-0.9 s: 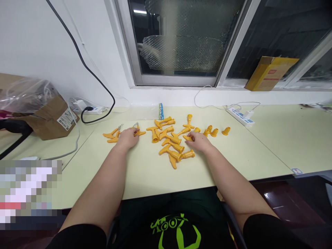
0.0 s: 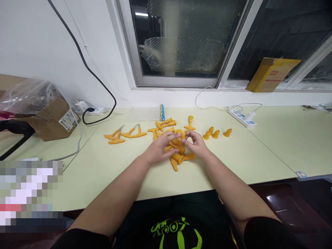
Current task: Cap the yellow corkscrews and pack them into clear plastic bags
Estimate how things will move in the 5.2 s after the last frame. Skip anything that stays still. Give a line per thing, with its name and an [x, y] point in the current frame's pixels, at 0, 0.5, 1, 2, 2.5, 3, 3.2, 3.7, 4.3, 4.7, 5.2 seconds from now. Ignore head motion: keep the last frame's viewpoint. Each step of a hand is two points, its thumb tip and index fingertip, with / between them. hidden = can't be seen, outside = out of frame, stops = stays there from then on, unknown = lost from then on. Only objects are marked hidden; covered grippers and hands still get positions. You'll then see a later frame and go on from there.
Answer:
yellow T-handle corkscrew: [184, 139] [185, 131] [180, 137] [184, 135] [185, 140] [164, 139] [155, 143] [97, 162] [103, 153] stops
yellow corkscrew cap: [179, 133] [179, 134] [175, 137] [175, 133] [175, 137] [177, 140] [180, 140] [212, 144] [216, 142] [216, 142] hidden
capped yellow corkscrew: [185, 158] [185, 158] [185, 158] [185, 158] [185, 158] [185, 158] [185, 158] [185, 158] [185, 158] [189, 153] [199, 137]
left hand: [177, 150]/[181, 136] [174, 150]/[172, 143] [172, 141]/[168, 139] [171, 137]/[170, 133] [175, 147]/[176, 133] [169, 142]/[164, 144] [162, 140]/[158, 144] [101, 164]/[98, 164] [107, 157]/[106, 149] [149, 146]/[156, 139] [154, 143]/[162, 140]
right hand: [182, 140]/[184, 138] [185, 134]/[185, 128] [182, 135]/[183, 137] [184, 139]/[185, 134] [187, 137]/[188, 139] [182, 144]/[182, 141] [187, 144]/[187, 145] [209, 147]/[209, 143] [199, 155]/[196, 146] [196, 155]/[191, 152] [201, 140]/[196, 135]

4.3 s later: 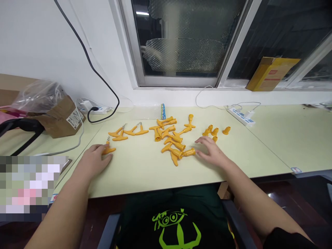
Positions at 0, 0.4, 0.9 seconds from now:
capped yellow corkscrew: [185, 154] [189, 150] [198, 134]
left hand: [112, 153]/[110, 145] [151, 143]/[158, 137] [156, 140]/[163, 137]
right hand: [198, 151]/[195, 143] [196, 152]/[191, 149] [200, 138]/[196, 133]

